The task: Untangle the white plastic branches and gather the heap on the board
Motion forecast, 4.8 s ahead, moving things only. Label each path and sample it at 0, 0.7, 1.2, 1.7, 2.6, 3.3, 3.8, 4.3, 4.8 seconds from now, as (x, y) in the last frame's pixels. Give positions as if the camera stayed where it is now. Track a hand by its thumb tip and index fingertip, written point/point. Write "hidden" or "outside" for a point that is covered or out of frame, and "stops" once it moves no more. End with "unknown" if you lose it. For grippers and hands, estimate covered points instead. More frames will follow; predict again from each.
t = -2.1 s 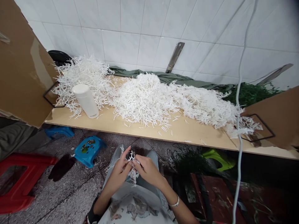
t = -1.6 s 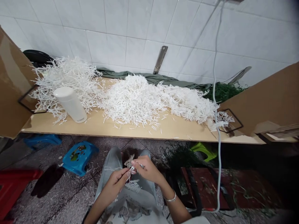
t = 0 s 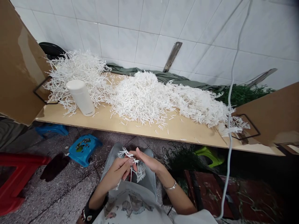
white plastic branch: (132, 164) (134, 169) (131, 175) (137, 165) (126, 167) (123, 165) (137, 166) (112, 166) (119, 162)
left hand: (133, 158)/(136, 172) (135, 164)/(134, 178) (132, 170)/(131, 187) (136, 161)/(137, 175) (118, 149)/(126, 152) (122, 157)/(122, 152) (123, 156)/(118, 171) (87, 161)/(89, 179) (95, 162)/(98, 180)
right hand: (135, 149)/(131, 165) (129, 151)/(128, 162) (201, 117)/(196, 119) (133, 160)/(137, 169) (161, 112)/(159, 109) (126, 161)/(127, 164) (141, 155)/(142, 163) outside/(274, 157) (160, 119)/(158, 123)

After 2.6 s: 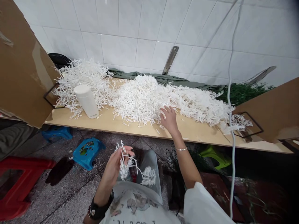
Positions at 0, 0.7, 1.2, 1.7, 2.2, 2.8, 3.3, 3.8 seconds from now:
white plastic branch: (129, 165) (127, 163) (140, 163) (116, 163) (123, 158) (133, 158) (127, 158) (132, 152)
left hand: (122, 148)/(130, 150) (126, 155)/(125, 151) (127, 153)/(122, 167) (93, 158)/(96, 175) (102, 157)/(104, 175) (127, 152)/(124, 169) (115, 149)/(118, 155) (120, 146)/(124, 142)
right hand: (161, 113)/(159, 110) (130, 159)/(130, 162) (144, 152)/(145, 161) (291, 135)/(267, 149) (160, 119)/(159, 123) (140, 148)/(145, 164) (168, 114)/(172, 109) (144, 157)/(138, 154)

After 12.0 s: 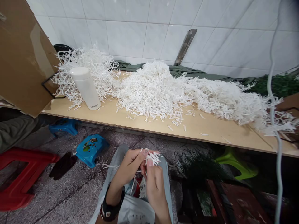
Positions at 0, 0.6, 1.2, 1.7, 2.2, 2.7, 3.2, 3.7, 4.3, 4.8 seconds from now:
white plastic branch: (147, 163) (146, 169) (143, 163) (152, 175) (149, 166) (164, 151) (156, 155) (151, 186) (132, 159) (135, 127)
left hand: (147, 149)/(157, 156) (154, 168)/(163, 163) (146, 143)/(156, 154) (133, 140)/(135, 142) (137, 115)/(136, 123) (164, 91)/(163, 89) (163, 132)/(175, 139) (134, 133)/(153, 135) (134, 143)/(146, 129) (125, 100)/(130, 109)
right hand: (148, 162)/(140, 174) (145, 166)/(144, 181) (142, 159)/(143, 174) (149, 168)/(144, 183) (157, 157)/(152, 179) (178, 140)/(165, 158) (159, 142)/(151, 163) (158, 168)/(159, 198) (129, 142)/(135, 164) (138, 115)/(143, 139)

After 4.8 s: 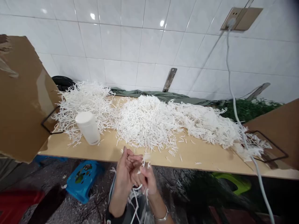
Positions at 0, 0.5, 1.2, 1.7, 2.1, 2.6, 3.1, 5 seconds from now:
white plastic branch: (141, 177) (151, 179) (165, 202) outside outside outside (173, 193) (174, 198)
left hand: (129, 148)/(134, 155) (149, 151)/(148, 166) (145, 162)/(140, 172) (145, 128)/(141, 131) (141, 124)/(139, 118) (162, 154)/(165, 148) (173, 201)/(177, 187) (172, 185)/(183, 192)
right hand: (143, 168)/(149, 188) (148, 169)/(153, 182) (178, 176)/(180, 197) (210, 211)/outside (196, 213)/outside (174, 193)/(183, 221) (181, 180)/(173, 186) (238, 188)/(240, 182)

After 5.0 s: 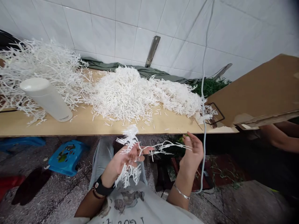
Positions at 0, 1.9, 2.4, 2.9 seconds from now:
white plastic branch: (143, 152) (138, 159) (146, 157) (151, 158)
left hand: (140, 143)/(148, 147) (127, 140)/(137, 146) unknown
right hand: (188, 137)/(190, 134) (132, 159)/(132, 163) (144, 157)/(141, 154) (153, 145)/(151, 158)

